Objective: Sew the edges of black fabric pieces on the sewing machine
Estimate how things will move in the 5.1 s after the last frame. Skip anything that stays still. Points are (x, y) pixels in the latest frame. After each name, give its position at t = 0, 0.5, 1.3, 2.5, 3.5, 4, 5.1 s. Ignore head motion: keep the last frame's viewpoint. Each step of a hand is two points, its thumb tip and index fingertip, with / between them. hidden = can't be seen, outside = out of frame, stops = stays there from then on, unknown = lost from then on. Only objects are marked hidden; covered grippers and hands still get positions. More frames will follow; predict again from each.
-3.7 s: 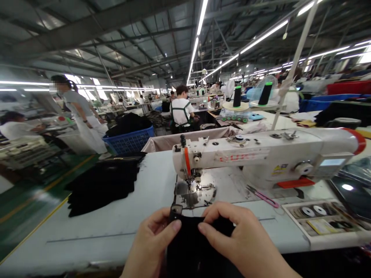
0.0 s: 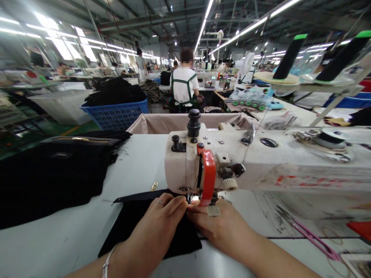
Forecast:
black fabric panel with zipper: (151, 221) (153, 216) (153, 215) (149, 216) (153, 203) (153, 205) (152, 187)
left hand: (173, 218)/(188, 209) (172, 211)/(189, 205) (174, 210)/(191, 205) (174, 231)/(193, 218) (185, 228)/(195, 225) (186, 226)/(192, 232) (180, 207)/(189, 209)
right hand: (196, 219)/(187, 220) (198, 220)/(186, 218) (199, 220)/(187, 218) (200, 254)/(194, 252) (198, 240)/(191, 242) (206, 241)/(197, 240) (201, 228)/(190, 223)

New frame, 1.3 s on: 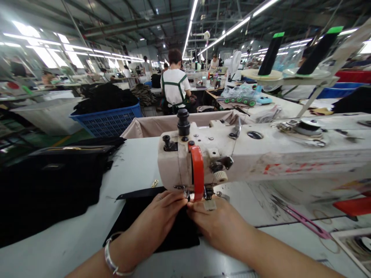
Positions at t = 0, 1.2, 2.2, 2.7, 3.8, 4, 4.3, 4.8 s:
black fabric panel with zipper: (154, 218) (149, 218) (152, 206) (152, 208) (150, 190) (150, 185) (148, 183) (184, 246)
left hand: (174, 211)/(190, 204) (175, 231)/(193, 216) (187, 227)/(196, 222) (187, 224)/(194, 230) (180, 207)/(189, 208) (180, 201)/(187, 202) (180, 196)/(187, 197) (175, 229)/(190, 213)
right hand: (199, 217)/(188, 217) (203, 249)/(196, 248) (200, 237)/(193, 239) (208, 236)/(199, 237) (202, 225)/(190, 221) (202, 225)/(190, 225) (201, 224)/(192, 227) (206, 223)/(188, 219)

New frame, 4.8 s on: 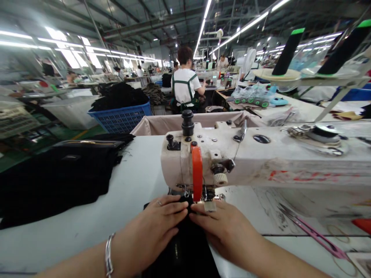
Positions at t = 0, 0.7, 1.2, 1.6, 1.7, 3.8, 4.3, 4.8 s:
black fabric panel with zipper: (183, 243) (170, 248) (170, 220) (165, 243) (165, 244) (166, 221) (168, 198) (165, 179)
left hand: (175, 226)/(191, 212) (177, 218)/(191, 207) unknown
right hand: (206, 224)/(188, 217) (201, 228)/(187, 223) (195, 259)/(194, 241) outside outside unknown

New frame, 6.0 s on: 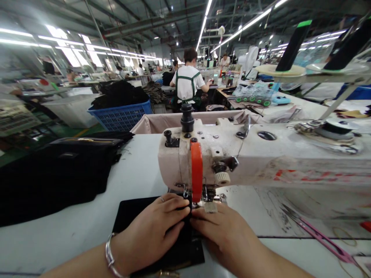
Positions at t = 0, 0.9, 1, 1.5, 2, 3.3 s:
black fabric panel with zipper: (157, 230) (152, 216) (155, 211) (151, 199) (153, 187) (151, 195)
left hand: (178, 219)/(193, 211) (186, 244)/(197, 229) (186, 237)/(197, 223) (186, 216)/(193, 208) (178, 208)/(183, 206) (189, 213)/(193, 216)
right hand: (202, 227)/(188, 224) (206, 228)/(192, 224) (207, 227)/(192, 219) (213, 214)/(201, 209) (207, 212)/(211, 217) (199, 217)/(190, 215)

